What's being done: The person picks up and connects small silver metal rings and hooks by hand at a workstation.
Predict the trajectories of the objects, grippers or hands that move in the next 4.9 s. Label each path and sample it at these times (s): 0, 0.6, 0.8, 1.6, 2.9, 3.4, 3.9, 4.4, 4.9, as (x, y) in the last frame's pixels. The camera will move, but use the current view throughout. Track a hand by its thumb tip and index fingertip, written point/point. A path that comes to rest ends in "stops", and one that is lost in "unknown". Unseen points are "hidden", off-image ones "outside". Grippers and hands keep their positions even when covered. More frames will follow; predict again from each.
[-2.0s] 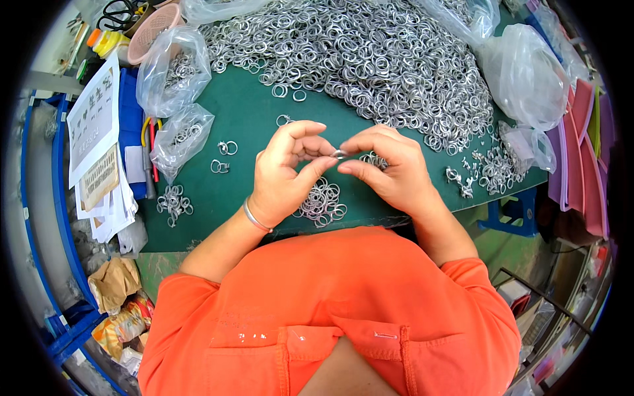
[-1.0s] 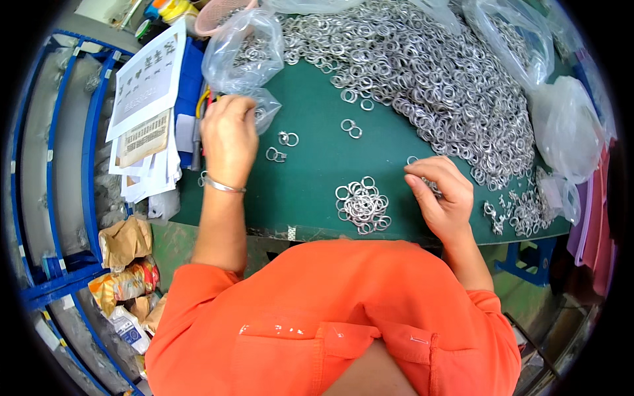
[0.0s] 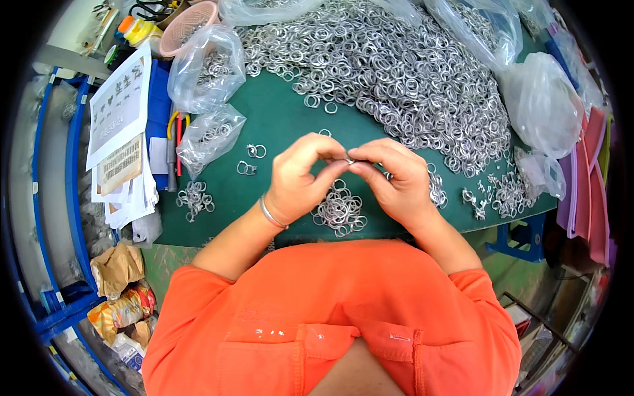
silver ring: (325, 134) (325, 134) (326, 132) (368, 158) hidden hidden hidden hidden hidden
silver ring: hidden hidden hidden hidden hidden (328, 128) (367, 159) (420, 156) hidden
left hand: (344, 162)/(339, 151) (255, 86)/(255, 79) (327, 134)/(326, 124) (355, 158)/(361, 155) (297, 108)/(298, 101) (329, 133)/(330, 119) (355, 161)/(356, 131) (324, 144)/(326, 138) (352, 151)/(354, 149)
right hand: (353, 168)/(355, 154) (375, 162)/(375, 155) (377, 162)/(376, 154) (370, 163)/(375, 156) (375, 171)/(376, 163) (369, 166)/(369, 154) (369, 165)/(373, 157) (418, 156)/(411, 145) (388, 171)/(380, 153)

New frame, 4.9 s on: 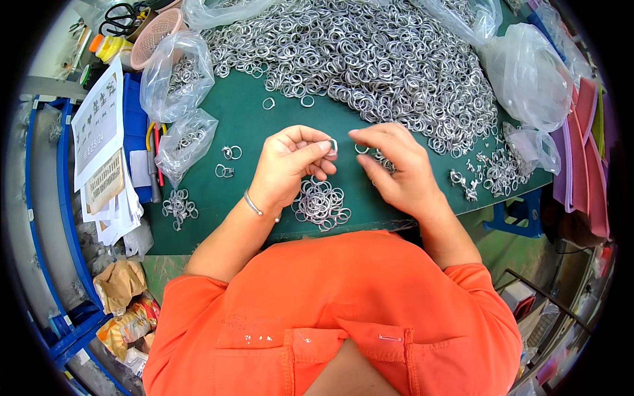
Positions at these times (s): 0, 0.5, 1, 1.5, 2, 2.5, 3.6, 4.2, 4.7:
silver ring: (332, 147) (356, 157) hidden hidden hidden hidden hidden hidden hidden
silver ring: (268, 103) (270, 103) (271, 102) (290, 114) (344, 152) (372, 147) hidden hidden hidden
silver ring: (307, 101) (307, 101) (307, 101) (307, 101) (309, 116) (313, 136) (348, 168) hidden hidden
silver ring: hidden hidden hidden hidden hidden hidden hidden (331, 144) (344, 149)
small bunch of silver rings: hidden hidden hidden hidden hidden hidden (296, 99) (289, 131) (289, 131)
left hand: (324, 142)/(328, 140) (302, 113)/(305, 100) (268, 108)/(270, 100) (285, 124)/(285, 122) (308, 130)/(310, 120) (309, 132)/(309, 130) (291, 111)/(291, 99) (319, 148)/(321, 144) (304, 123)/(304, 114)
right hand: (365, 159)/(353, 141) (363, 161)/(361, 152) (323, 202)/(319, 197) (333, 162)/(329, 152) (347, 148)/(342, 139) (376, 143)/(372, 139) (346, 167)/(342, 164) (336, 148)/(334, 129) (347, 152)/(364, 111)

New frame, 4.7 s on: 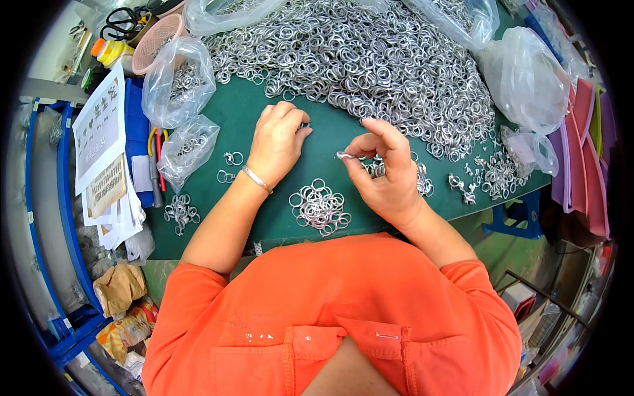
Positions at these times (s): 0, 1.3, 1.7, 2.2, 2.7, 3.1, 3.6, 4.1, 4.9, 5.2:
left hand: (305, 130)/(305, 121) (328, 161)/(333, 157) (288, 126)/(288, 119) (323, 159)/(323, 154) (282, 128)/(280, 119) (296, 136)/(296, 130) (329, 158)/(327, 145) (299, 137)/(297, 129) (301, 132)/(302, 128) (299, 137)/(299, 130)
right hand: (347, 158)/(365, 119) (343, 167)/(353, 139) (375, 150)/(370, 145) (340, 165)/(343, 151) (382, 154)/(376, 153) (364, 157)/(361, 152) (338, 162)/(337, 152) (331, 146)/(319, 136) (326, 154)/(314, 151) (322, 160)/(312, 158)

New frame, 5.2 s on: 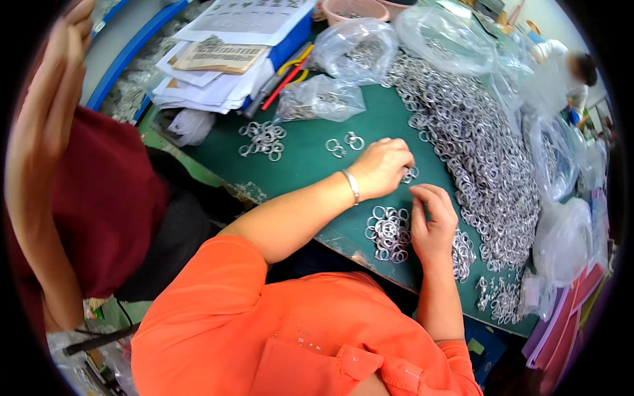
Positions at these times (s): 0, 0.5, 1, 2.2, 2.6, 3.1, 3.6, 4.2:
left hand: (404, 171)/(408, 166) (396, 170)/(403, 165) (394, 169)/(400, 165) (397, 168)/(401, 166) (399, 168)/(400, 166) (406, 166)/(410, 164) (328, 55)/(352, 53) (215, 88)/(257, 61)
right hand: (417, 199)/(415, 191) (404, 205)/(401, 192) (396, 204)/(395, 191) (391, 204)/(393, 192) (392, 204)/(393, 193) (402, 206)/(402, 193) stops

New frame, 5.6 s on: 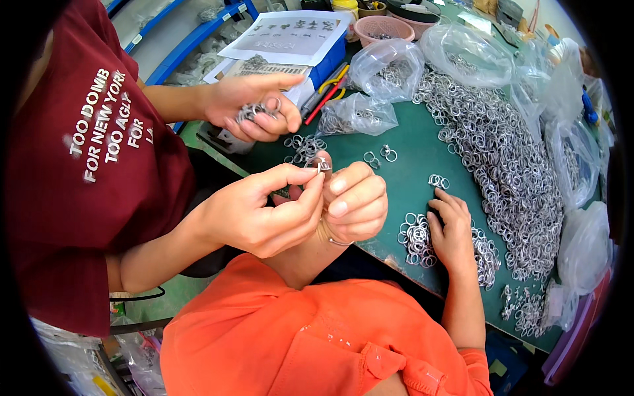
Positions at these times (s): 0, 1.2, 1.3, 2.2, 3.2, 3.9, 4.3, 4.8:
silver ring with setting: (324, 165) (432, 205) (431, 204) (431, 207) (433, 199) (363, 187) stops
left hand: (320, 156)/(328, 190) (422, 208)/(423, 204) (421, 207)/(422, 205) (423, 211)/(424, 209) (419, 200)/(426, 196) (358, 182)/(359, 179) (360, 176)/(360, 174) (358, 174)/(361, 170)
right hand: (432, 215)/(434, 203) (433, 211)/(432, 203) (432, 211)/(431, 202) (434, 208)/(428, 205) (431, 210)/(433, 204) (432, 207)/(432, 202) (435, 206)/(435, 199) (513, 122)/(517, 105)

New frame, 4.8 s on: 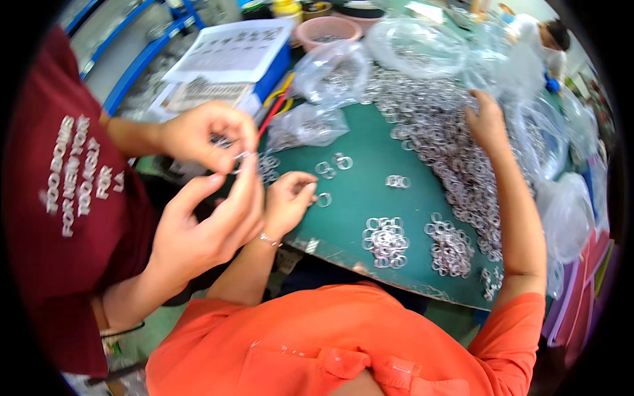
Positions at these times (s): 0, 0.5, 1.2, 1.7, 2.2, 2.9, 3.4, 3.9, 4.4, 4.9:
crumpled clear plastic bag: (482, 79) (485, 78) (514, 79) (492, 90) (498, 91) stops
left hand: (313, 185)/(315, 181) (312, 187)/(312, 183) (311, 184)/(313, 181) (309, 182)/(310, 178) (307, 185)/(309, 180) (348, 237)/(350, 231) (303, 223)/(316, 216) (258, 178)/(267, 174) (282, 179)/(285, 169) (330, 179)/(334, 173)
right hand: (469, 108)/(472, 90) (489, 92)/(495, 79) (531, 71)/(525, 70) (494, 82)/(494, 84) (450, 189)/(446, 178) (394, 261)/(393, 255) (389, 258)/(391, 252) (390, 261)/(391, 253) stops

